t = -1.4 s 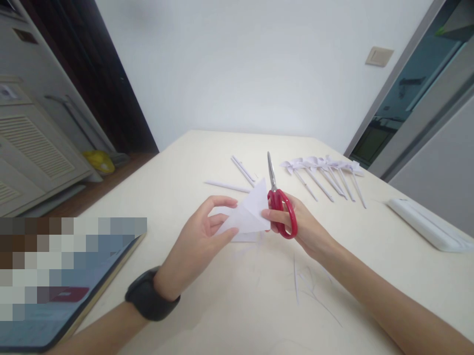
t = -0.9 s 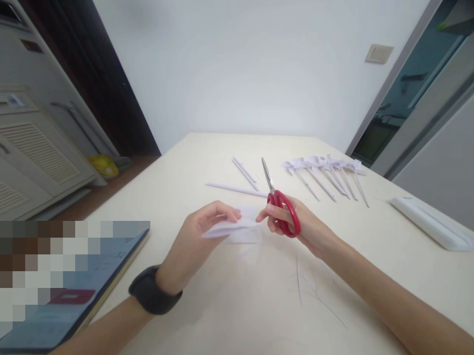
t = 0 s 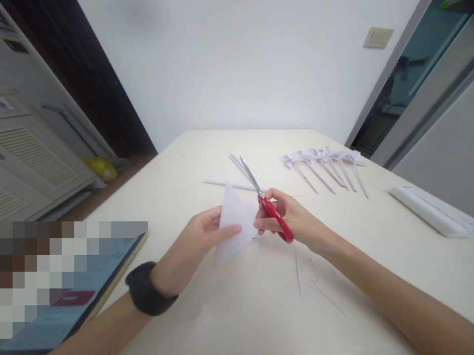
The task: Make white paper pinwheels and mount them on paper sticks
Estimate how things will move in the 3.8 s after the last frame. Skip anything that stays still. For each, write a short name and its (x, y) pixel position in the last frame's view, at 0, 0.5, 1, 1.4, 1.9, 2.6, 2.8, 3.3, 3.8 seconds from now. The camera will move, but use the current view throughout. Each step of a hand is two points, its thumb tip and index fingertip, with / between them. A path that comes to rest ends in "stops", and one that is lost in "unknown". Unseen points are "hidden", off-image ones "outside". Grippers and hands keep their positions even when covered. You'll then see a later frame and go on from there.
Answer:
red-handled scissors: (267, 205) (270, 199) (273, 197) (276, 194) (280, 190) (283, 187) (279, 189) (255, 221) (263, 206)
creased white paper square: (235, 222) (230, 211) (240, 224) (243, 223) (247, 215) (249, 210) (230, 213) (216, 280) (239, 234)
left hand: (242, 223)/(250, 207) (237, 215)/(242, 202) (250, 234)/(256, 213) (253, 240)/(258, 221) (257, 251)/(261, 217) (261, 254)/(266, 220) (250, 237)/(254, 227) (228, 226)/(235, 233) (246, 224)/(248, 221)
right hand: (258, 227)/(264, 211) (258, 216)/(267, 206) (262, 213)/(272, 204) (265, 210)/(272, 201) (269, 205)/(276, 199) (272, 200)/(276, 196) (267, 200)/(271, 198) (247, 251)/(250, 228) (253, 232)/(261, 212)

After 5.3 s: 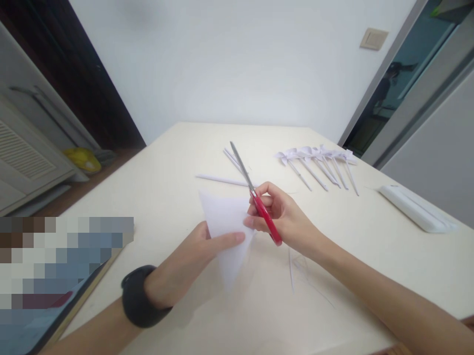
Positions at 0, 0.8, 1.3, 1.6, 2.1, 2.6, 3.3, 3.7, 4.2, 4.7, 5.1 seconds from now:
red-handled scissors: (258, 201) (262, 196) (265, 196) (272, 202) (253, 231) (252, 233) (250, 234) (250, 233) (252, 234) (264, 212) (261, 210)
creased white paper square: (229, 227) (222, 225) (213, 232) (190, 218) (183, 216) (193, 220) (196, 222) (197, 223) (199, 224) (196, 218) (203, 223)
left hand: (247, 231)/(251, 213) (235, 224)/(240, 211) (231, 229)/(226, 234) (207, 213)/(198, 236) (197, 209)/(192, 235) (210, 213)/(206, 231) (217, 214)/(214, 247) (217, 214)/(212, 250) (216, 218)/(210, 247) (210, 212)/(200, 249) (227, 225)/(220, 250)
right hand: (245, 227)/(256, 206) (248, 222)/(260, 204) (249, 216)/(264, 205) (262, 199)/(278, 220) (247, 239)/(244, 247) (237, 245)/(246, 250) (239, 240)/(240, 251) (242, 236)/(240, 255) (237, 239)/(241, 258) (256, 209)/(267, 240) (241, 238)/(253, 224)

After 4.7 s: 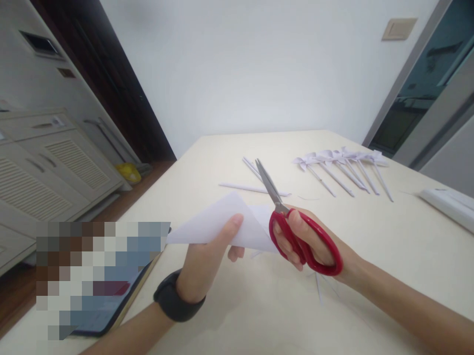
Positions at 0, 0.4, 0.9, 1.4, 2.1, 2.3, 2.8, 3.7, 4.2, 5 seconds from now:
red-handled scissors: (288, 219) (287, 216) (283, 218) (284, 216) (277, 228) (282, 221) (267, 237) stops
creased white paper square: (226, 224) (233, 229) (229, 226) (224, 215) (193, 200) (190, 198) (193, 197) (197, 198) stops
left hand: (237, 218)/(230, 252) (253, 230)/(248, 254) (253, 229)/(250, 248) (256, 231)/(253, 243) (243, 213)/(240, 230) (239, 212)/(241, 218) (243, 210)/(245, 214) (244, 214)/(244, 232) (245, 215)/(239, 232) (244, 216)/(236, 235)
right hand: (281, 216)/(292, 247) (268, 243)/(278, 230) (267, 245)/(273, 229) (267, 245)/(273, 227) (270, 235)/(279, 244) (280, 226)/(285, 239) (267, 240)/(271, 250) (263, 243)/(272, 251) (261, 245)/(273, 256) (262, 243)/(277, 252)

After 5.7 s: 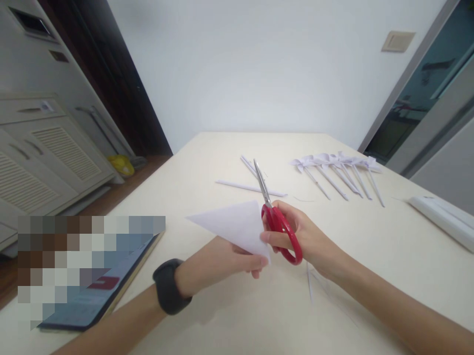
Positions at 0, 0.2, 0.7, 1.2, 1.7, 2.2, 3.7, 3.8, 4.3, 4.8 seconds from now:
red-handled scissors: (273, 215) (276, 211) (288, 198) (275, 223) (286, 231) stops
creased white paper square: (238, 223) (244, 217) (256, 217) (254, 213) (251, 220) (257, 219) (259, 232) (258, 228) (250, 227) (261, 228)
left hand: (265, 261)/(267, 270) (263, 233)/(265, 234) (260, 228)/(260, 238) (257, 230)/(264, 224) (261, 252)/(260, 231) (252, 248)/(259, 236) (259, 223)/(268, 226) (260, 225)/(268, 226) (258, 229)/(267, 213) (262, 228)/(264, 218)
right hand: (263, 240)/(272, 227) (266, 234)/(275, 221) (279, 204)/(279, 208) (275, 227)/(276, 224) (275, 205)/(272, 218) (270, 220)/(266, 217) (274, 225)/(270, 223) (278, 225)/(267, 222) (263, 237)/(248, 215) (268, 216)/(268, 221)

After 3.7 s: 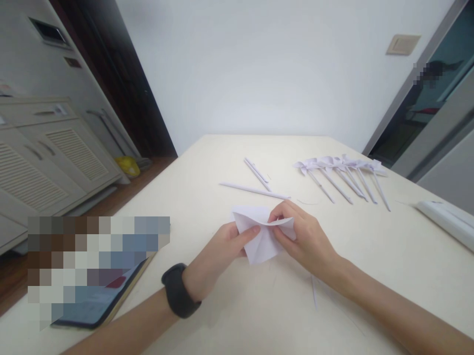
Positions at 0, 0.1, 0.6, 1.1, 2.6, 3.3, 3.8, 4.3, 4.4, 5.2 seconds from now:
creased white paper square: (262, 234) (262, 230) (254, 229) (264, 230) (269, 219) (265, 205) (261, 205) (258, 225) (255, 217) (227, 190)
left hand: (262, 225)/(271, 228) (264, 227)/(271, 228) (262, 231)/(270, 215) (265, 230)/(268, 220) (255, 217)/(256, 236) (237, 201)/(250, 196) (239, 196)/(252, 194) (252, 228)/(250, 240) (243, 222)/(240, 234) (205, 194)/(195, 223)
right hand: (278, 227)/(273, 225) (281, 227)/(270, 224) (266, 239)/(252, 216) (272, 218)/(271, 223) (288, 200)/(279, 207) (293, 195)/(273, 203) (293, 191)/(276, 213) (288, 210)/(286, 228) (285, 222)/(284, 228) (299, 224)/(287, 243)

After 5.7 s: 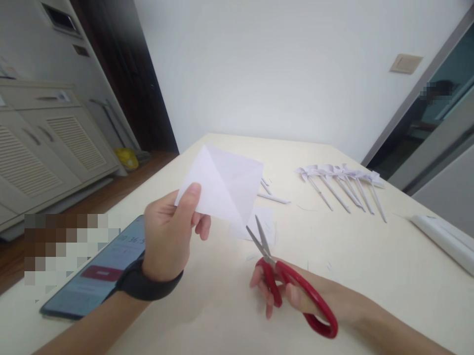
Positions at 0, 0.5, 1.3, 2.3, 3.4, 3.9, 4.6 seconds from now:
creased white paper square: (224, 186) (238, 197) stops
left hand: (199, 190)/(190, 227) (217, 201)/(208, 238) (218, 200)/(212, 237) (218, 202)/(212, 239) (238, 222)/(231, 249) (249, 239)/(243, 265) (251, 240)/(242, 266)
right hand: (289, 292)/(261, 296) (279, 287)/(257, 296) (286, 276)/(261, 298) (278, 266)/(256, 298) (272, 278)/(261, 296) stops

